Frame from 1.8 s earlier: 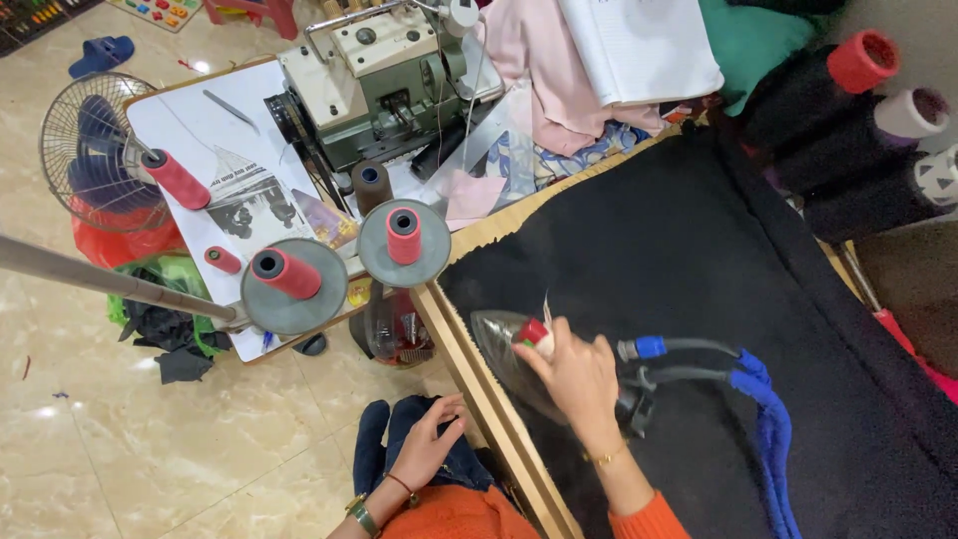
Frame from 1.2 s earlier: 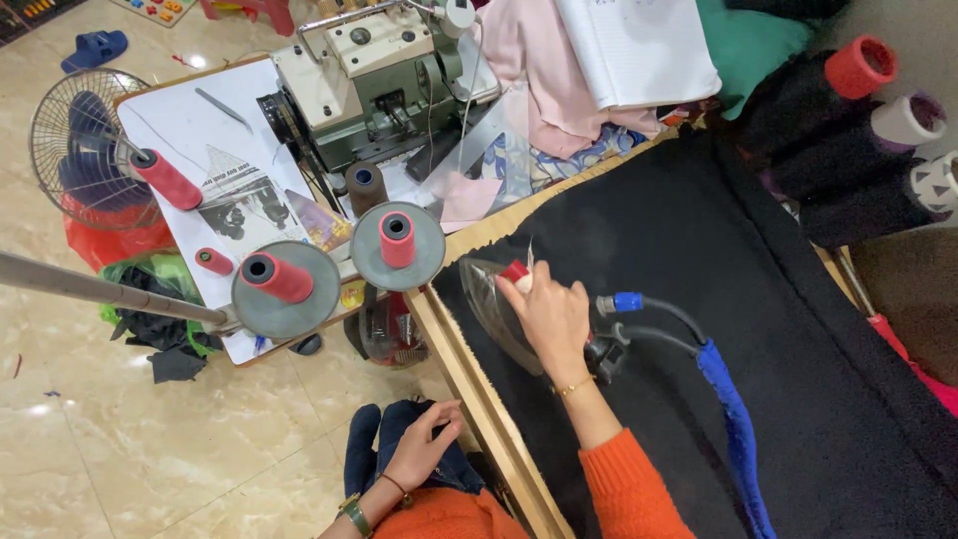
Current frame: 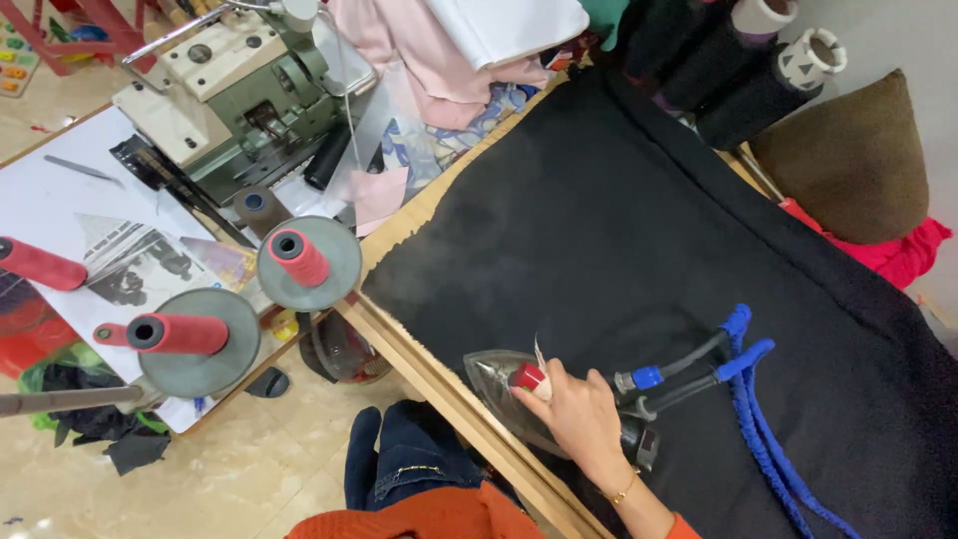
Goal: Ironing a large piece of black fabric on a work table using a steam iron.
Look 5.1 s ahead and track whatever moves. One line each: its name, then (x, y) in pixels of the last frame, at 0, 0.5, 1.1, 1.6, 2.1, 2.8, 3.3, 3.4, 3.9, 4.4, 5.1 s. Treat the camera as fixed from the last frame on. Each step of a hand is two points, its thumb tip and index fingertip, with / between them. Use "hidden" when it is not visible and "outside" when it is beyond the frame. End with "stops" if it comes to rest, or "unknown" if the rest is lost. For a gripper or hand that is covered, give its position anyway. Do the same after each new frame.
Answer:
steam iron with red handle: (545, 404) (496, 278) (499, 280) (547, 380) (547, 379) (459, 314) (452, 309) (451, 309) (459, 304) (473, 270) (622, 466)
right hand: (512, 394)/(551, 384) (466, 255)/(508, 237) (470, 258)/(508, 245) (512, 371)/(552, 358) (516, 376)/(557, 370) (425, 297)/(469, 287) (418, 290)/(464, 286) (418, 290)/(465, 286) (431, 283)/(465, 270) (446, 242)/(479, 228) (585, 455)/(630, 454)

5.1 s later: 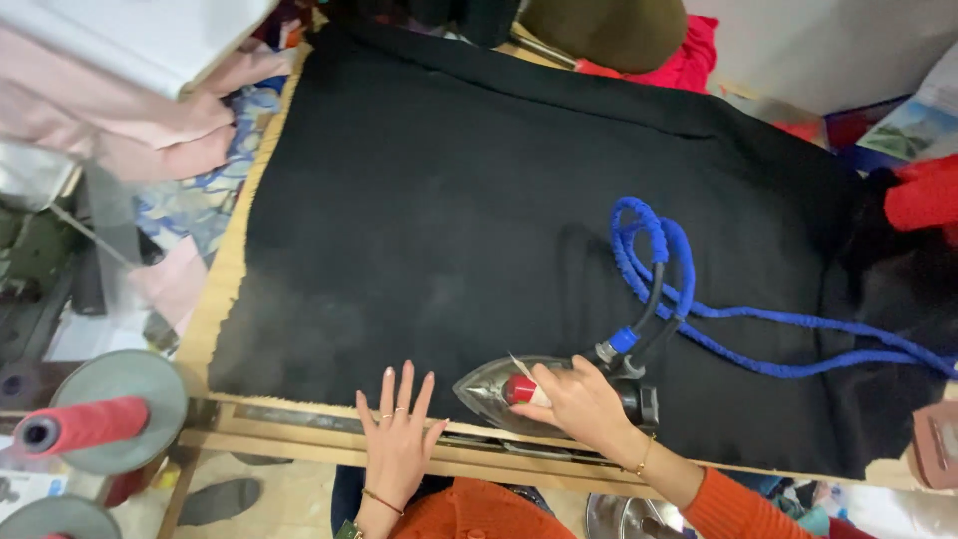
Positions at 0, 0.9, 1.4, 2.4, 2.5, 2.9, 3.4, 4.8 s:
steam iron with red handle: (545, 398) (596, 322) (634, 420) (650, 331) (649, 338) (681, 424) (789, 417) (755, 395)
left hand: (446, 420)/(431, 373) (461, 410)/(450, 365) (495, 386)/(492, 340) (503, 498)/(516, 445) (493, 478)/(500, 442) (533, 487)/(514, 424) (559, 462)/(561, 413) (613, 364)/(601, 325)
right hand: (511, 408)/(546, 384) (570, 320)/(598, 299) (605, 427)/(649, 415) (630, 313)/(664, 311) (629, 318)/(663, 314) (663, 425)/(690, 399) (775, 395)/(813, 393) (877, 359)/(878, 314)

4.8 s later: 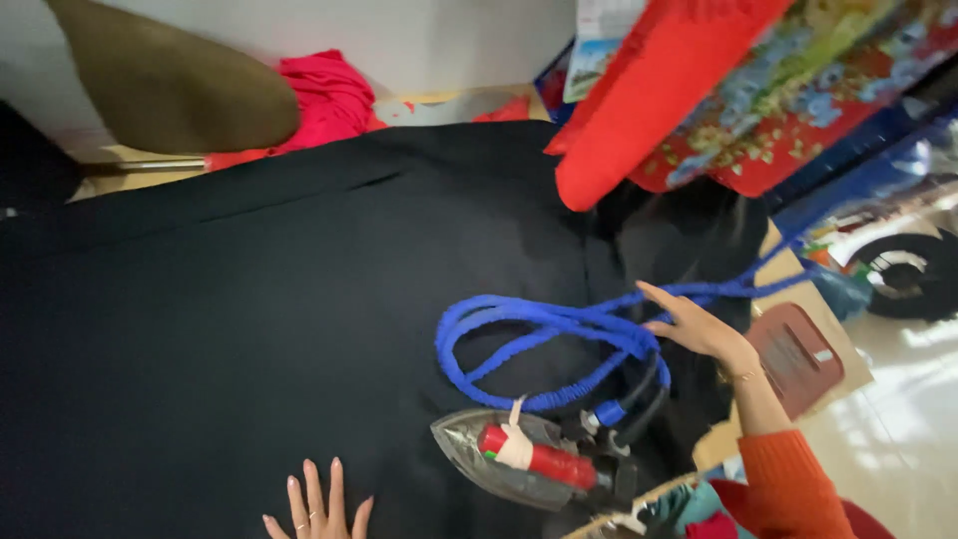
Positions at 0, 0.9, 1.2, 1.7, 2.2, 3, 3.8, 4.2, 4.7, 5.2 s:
steam iron with red handle: (524, 457) (524, 457) (524, 457) (519, 453) (506, 422) (468, 279) (434, 467) (405, 368) (431, 489) (409, 400)
blue-wrapped iron hose: (576, 329) (559, 262) (567, 249) (538, 255) stops
left hand: (368, 496)/(334, 460) (371, 498)/(332, 466) (371, 498)/(334, 467) (363, 501)/(324, 466) (316, 516)/(267, 492) (348, 510)/(303, 482) outside outside outside outside/(240, 530)
right hand: (647, 333)/(631, 284) (623, 211)/(632, 196) (605, 192)/(615, 170) (513, 467)/(510, 429) (480, 416)/(502, 398) (432, 252)/(465, 255) (402, 490)/(394, 489) (353, 357)/(395, 343) (403, 498)/(395, 483) (366, 384)/(408, 376)

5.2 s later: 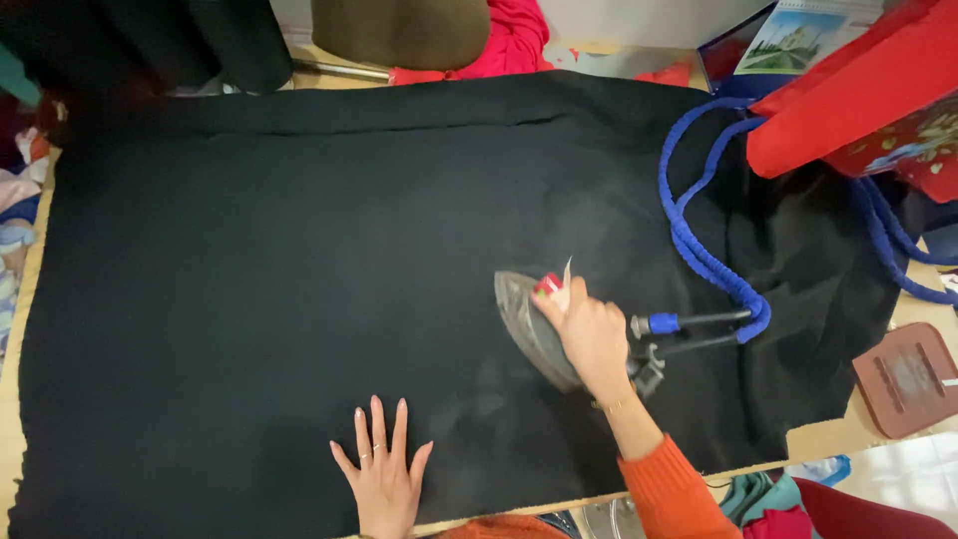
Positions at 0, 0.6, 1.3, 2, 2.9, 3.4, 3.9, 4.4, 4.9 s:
steam iron with red handle: (560, 326) (542, 206) (541, 246) (545, 306) (552, 314) (568, 411) (563, 288) (595, 391) (673, 450)
left hand: (431, 444)/(402, 402) (416, 425)/(383, 388) (420, 412)/(391, 371) (419, 409)/(391, 370) (420, 411)/(392, 370) (447, 445)/(427, 398) (513, 496)/(499, 446) (548, 505)/(517, 461) (575, 500)/(555, 454)
right hand: (534, 301)/(575, 302) (526, 148)/(556, 167) (522, 206)/(544, 201) (522, 272)/(558, 274) (539, 288)/(551, 283) (570, 395)/(547, 375) (542, 267)/(575, 265) (583, 417)/(580, 384) (673, 492)/(699, 452)

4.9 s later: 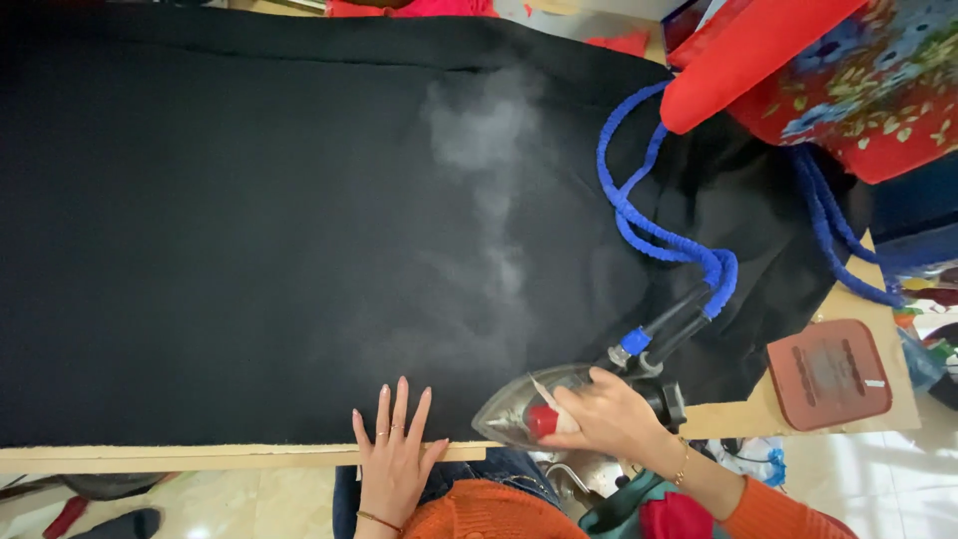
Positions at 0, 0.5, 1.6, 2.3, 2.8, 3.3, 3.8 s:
steam iron with red handle: (566, 410) (575, 337) (408, 210) (330, 235) (263, 158) (248, 94) (250, 93)
left hand: (447, 442)/(428, 391) (463, 446)/(445, 394) (389, 440)/(383, 404) (269, 376)/(223, 331) (240, 342)/(184, 301) (230, 335)/(172, 297) (202, 342)/(148, 314)
right hand: (539, 439)/(572, 403) (551, 341)/(573, 325) (373, 188)/(408, 172) (302, 240)/(314, 196) (237, 149)/(236, 131) (197, 65)/(254, 68) (198, 62)/(255, 61)

